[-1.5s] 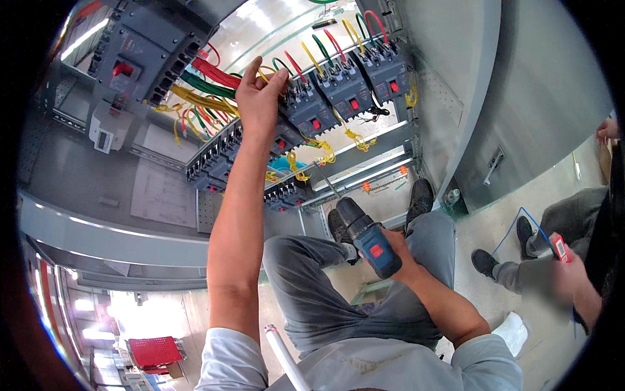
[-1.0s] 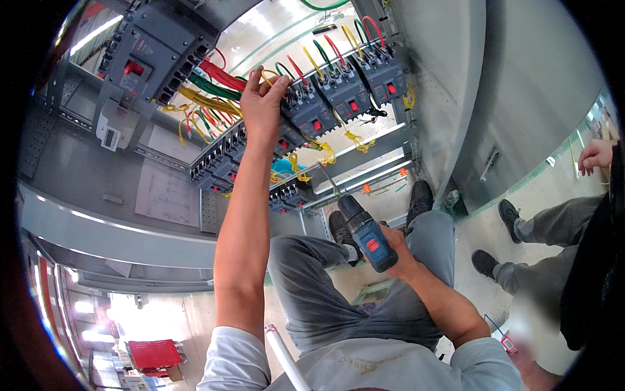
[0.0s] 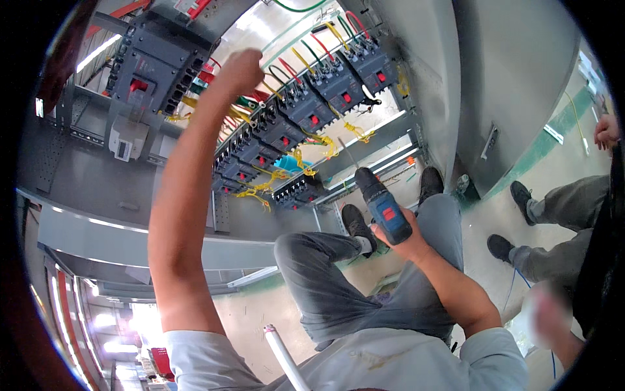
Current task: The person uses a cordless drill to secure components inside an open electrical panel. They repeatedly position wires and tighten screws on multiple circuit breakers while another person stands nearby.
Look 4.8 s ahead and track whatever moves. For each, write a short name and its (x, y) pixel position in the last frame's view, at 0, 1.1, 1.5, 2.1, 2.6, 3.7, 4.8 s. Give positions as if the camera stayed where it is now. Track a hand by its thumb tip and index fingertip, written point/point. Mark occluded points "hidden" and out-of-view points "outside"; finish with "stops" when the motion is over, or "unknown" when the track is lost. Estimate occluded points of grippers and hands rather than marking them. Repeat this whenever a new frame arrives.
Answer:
blue and black cordless drill: (385, 208) (405, 193) (410, 193) (406, 199) (372, 205) (317, 176) (330, 188)
left hand: (259, 68)/(260, 66) (274, 72)/(266, 77) (280, 79)/(271, 61) (272, 57)/(274, 40) (265, 94)/(262, 89) (269, 81)/(269, 82) (270, 94)/(269, 93)
right hand: (373, 228)/(379, 212) (384, 216)/(388, 210) (389, 215)/(394, 208) (383, 220)/(388, 214) (353, 223)/(358, 196) (305, 194)/(315, 159) (324, 196)/(329, 161)

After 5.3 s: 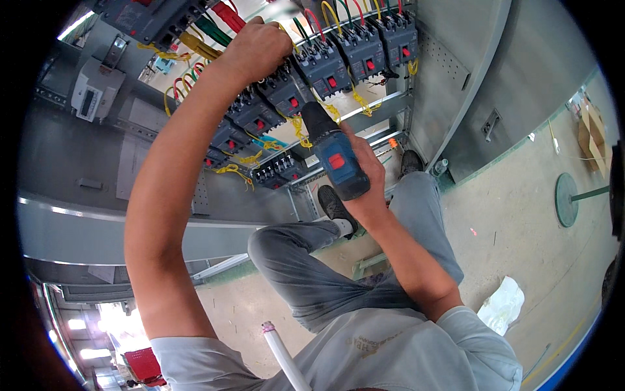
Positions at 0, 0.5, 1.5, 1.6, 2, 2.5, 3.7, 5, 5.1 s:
blue and black cordless drill: (334, 154) (328, 152) (322, 155) (322, 154) (319, 150) (343, 168) (311, 155) (315, 159) (317, 159)
thick red wire: (228, 17) (228, 17) (228, 17) (228, 17) (228, 17) (250, 33) (251, 33) (243, 35) (243, 34)
left hand: (277, 54)/(274, 55) (277, 53)/(274, 53) (258, 25)/(256, 23) (260, 27)/(257, 25) (258, 29)/(252, 30) (254, 66)/(254, 55) (252, 64)/(254, 57) (245, 62)/(252, 55) (248, 61)/(255, 54)
right hand: (331, 165)/(343, 126) (319, 166)/(331, 132) (312, 170)/(328, 123) (313, 168)/(329, 122) (317, 164)/(326, 121) (329, 179)/(343, 140) (302, 168)/(323, 121) (307, 169)/(328, 126) (307, 168)/(329, 125)

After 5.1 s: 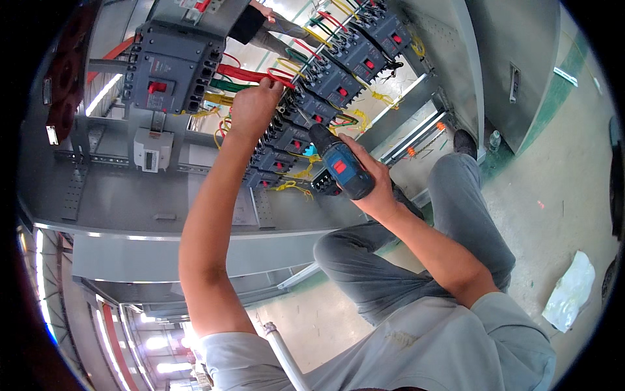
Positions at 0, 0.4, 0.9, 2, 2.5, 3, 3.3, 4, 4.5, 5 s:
blue and black cordless drill: (343, 164) (342, 165) (344, 164) (341, 170) (344, 170) (349, 171) (342, 169) (339, 165) (333, 165) (339, 177)
thick green wire: (231, 86) (231, 86) (231, 86) (231, 86) (231, 86) (231, 86) (231, 86) (231, 86) (231, 86) (244, 87)
left hand: (269, 95)/(273, 88) (271, 101)/(278, 88) (272, 106)/(280, 95) (273, 99)/(286, 89) (282, 98)/(285, 90) (285, 98)/(288, 91) (283, 98)/(288, 92) (281, 96)/(291, 88) (279, 99)/(286, 92) (271, 112)/(276, 101)
right hand: (338, 173)/(345, 133) (339, 174)/(345, 134) (340, 173)/(347, 133) (339, 178)/(344, 138) (342, 179)/(347, 139) (346, 179)/(350, 140) (344, 176)/(347, 134) (336, 177)/(341, 143) (331, 176)/(335, 140) (339, 187)/(339, 152)

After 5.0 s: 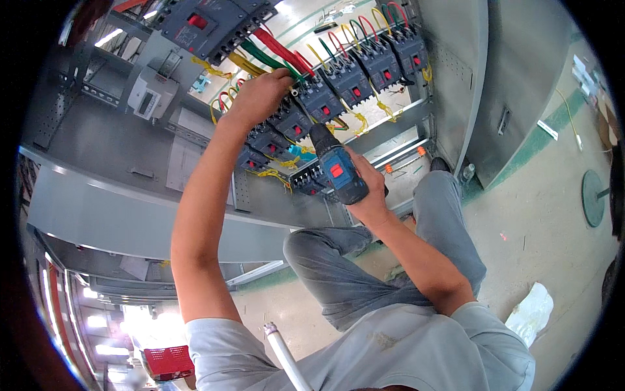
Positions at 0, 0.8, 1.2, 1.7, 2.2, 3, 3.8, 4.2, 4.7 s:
blue and black cordless drill: (339, 167) (334, 156) (335, 161) (337, 165) (341, 167) (340, 166) (332, 160) (333, 162) (331, 153)
left hand: (283, 91)/(291, 83) (285, 84)/(291, 79) (284, 86)/(290, 82) (283, 87)/(291, 84) (284, 85)/(292, 83) (287, 89)/(292, 86) (284, 89)/(293, 84) (282, 89)/(293, 83) (280, 84)/(278, 78)
right hand: (336, 178)/(346, 142) (328, 170)/(339, 129) (329, 174)/(342, 133) (331, 176)/(345, 137) (335, 179)/(347, 139) (334, 177)/(344, 144) (325, 173)/(334, 142) (321, 175)/(332, 144) (330, 170)/(339, 135)

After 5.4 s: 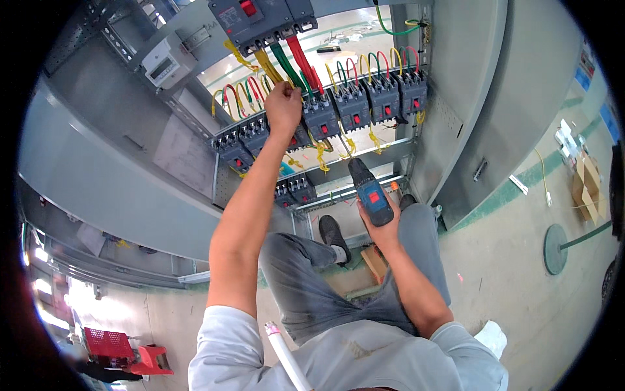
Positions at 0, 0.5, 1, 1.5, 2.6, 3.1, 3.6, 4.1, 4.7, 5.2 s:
blue and black cordless drill: (372, 195) (391, 196) (386, 200) (340, 178) (325, 174) (325, 179) stops
left hand: (299, 88)/(292, 89) (308, 93)/(299, 89) (262, 87)/(255, 80) (283, 82)/(284, 69) (288, 90)/(283, 74) (287, 90)/(282, 77) (287, 96)/(281, 81) (288, 98)/(280, 79) (276, 78)/(272, 69) (282, 70)/(285, 64)
right hand: (360, 208)/(371, 187) (374, 209)/(380, 199) (367, 214)/(372, 204) (321, 192)/(332, 176) (308, 185)/(329, 156) (308, 188)/(329, 161) (308, 189)/(330, 160) stops

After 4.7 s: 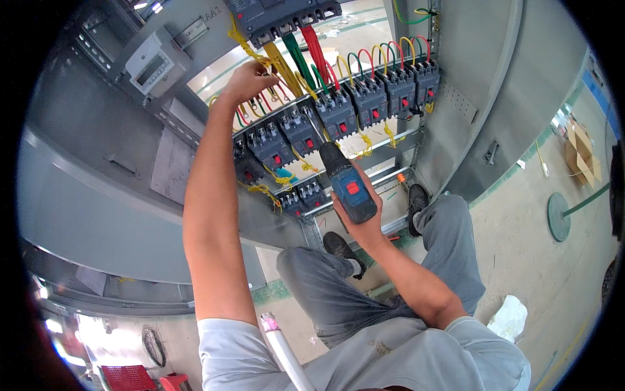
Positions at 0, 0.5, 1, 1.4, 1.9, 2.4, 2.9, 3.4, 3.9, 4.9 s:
left hand: (274, 78)/(268, 69) (280, 69)/(282, 62) (285, 52)/(284, 51) (280, 51)/(280, 50) (277, 49)/(277, 53) (274, 72)/(275, 59) (294, 80)/(280, 69) (309, 94)/(290, 76) (309, 97)/(292, 80) (308, 99)/(291, 82)

